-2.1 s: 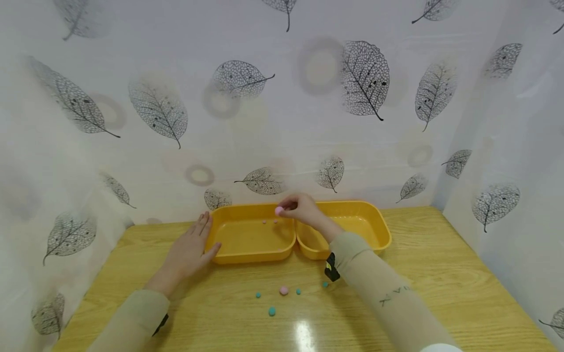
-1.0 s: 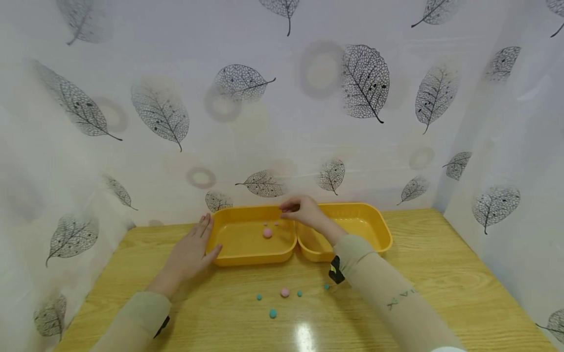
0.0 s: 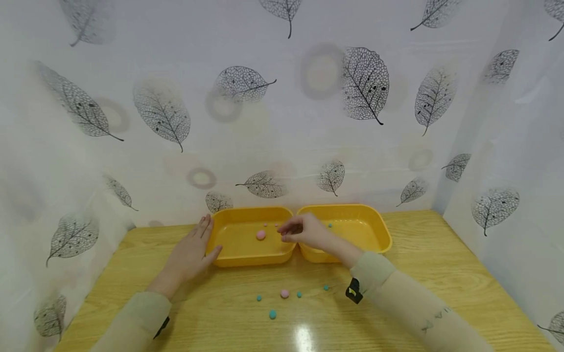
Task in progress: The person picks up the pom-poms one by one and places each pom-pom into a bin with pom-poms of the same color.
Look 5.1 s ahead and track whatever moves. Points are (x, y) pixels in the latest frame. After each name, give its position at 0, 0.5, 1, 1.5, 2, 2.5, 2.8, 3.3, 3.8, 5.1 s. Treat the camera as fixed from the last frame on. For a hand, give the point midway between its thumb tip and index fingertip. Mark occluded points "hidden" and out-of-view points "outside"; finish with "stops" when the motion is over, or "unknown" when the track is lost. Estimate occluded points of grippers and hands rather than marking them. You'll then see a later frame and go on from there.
medium pink pom-pom: (285, 293) (285, 293) (285, 293) (285, 293) (285, 293) (283, 294) (284, 294) (283, 292) (282, 290) (279, 267)
right hand: (280, 237) (282, 254) (284, 269) (283, 282) (281, 289) (279, 291) (280, 293) (280, 295) (280, 293) (276, 269)

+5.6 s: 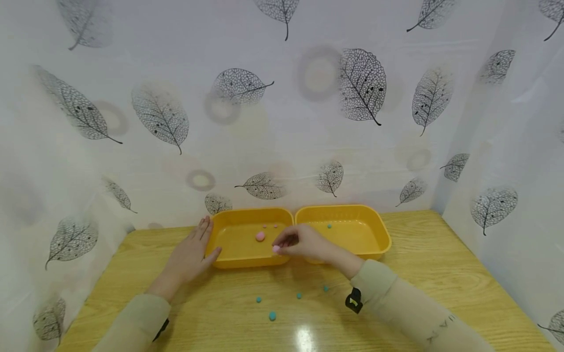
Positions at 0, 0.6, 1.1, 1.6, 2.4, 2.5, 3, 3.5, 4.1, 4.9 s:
medium pink pom-pom: (276, 249) (275, 225) (276, 217) (278, 218) (278, 240) stops
right hand: (274, 251) (273, 227) (274, 217) (276, 218) (279, 219) (279, 219) (285, 217) (305, 212) (335, 210) (369, 217)

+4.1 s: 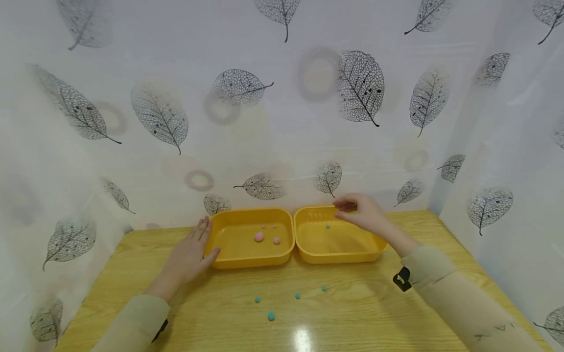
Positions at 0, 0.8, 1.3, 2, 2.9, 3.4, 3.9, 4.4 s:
right hand: (334, 210) (367, 217) (368, 224) (366, 228) (366, 228) unknown

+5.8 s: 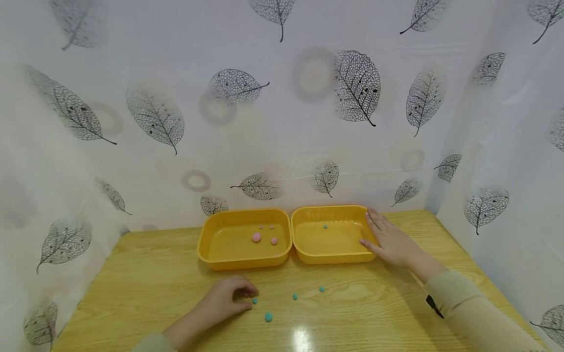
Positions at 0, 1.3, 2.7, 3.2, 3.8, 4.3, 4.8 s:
small teal pom-pom: (255, 301) (258, 293) (297, 241) (303, 229) (307, 222) (310, 245) (310, 245)
left hand: (256, 302) (259, 295) (298, 243) (306, 231) (308, 222) stops

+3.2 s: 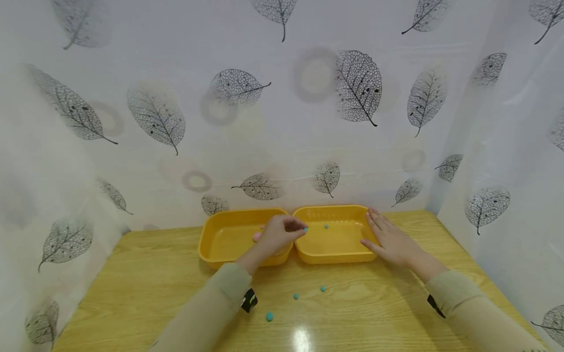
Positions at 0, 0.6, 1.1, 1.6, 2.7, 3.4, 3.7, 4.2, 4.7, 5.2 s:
small teal pom-pom: (306, 230) (308, 221) (313, 250) stops
left hand: (307, 231) (309, 222) (309, 222) (306, 220) (293, 235) (282, 270) (278, 280) (276, 295) (277, 311) (275, 320)

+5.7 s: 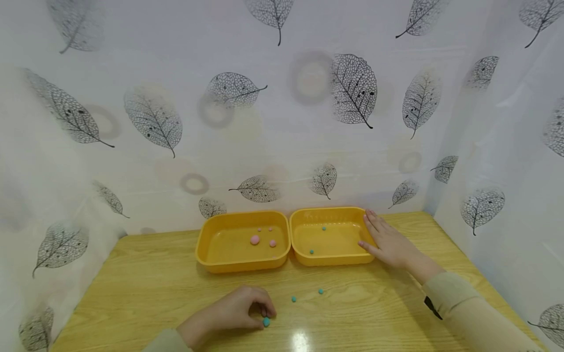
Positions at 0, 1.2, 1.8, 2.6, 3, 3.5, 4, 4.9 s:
large teal pom-pom: (266, 321) (272, 311) (284, 293) (300, 254) (301, 232) (302, 220) (304, 221) hidden
left hand: (271, 324) (275, 317) (285, 297) (302, 256) (304, 233) (304, 220) stops

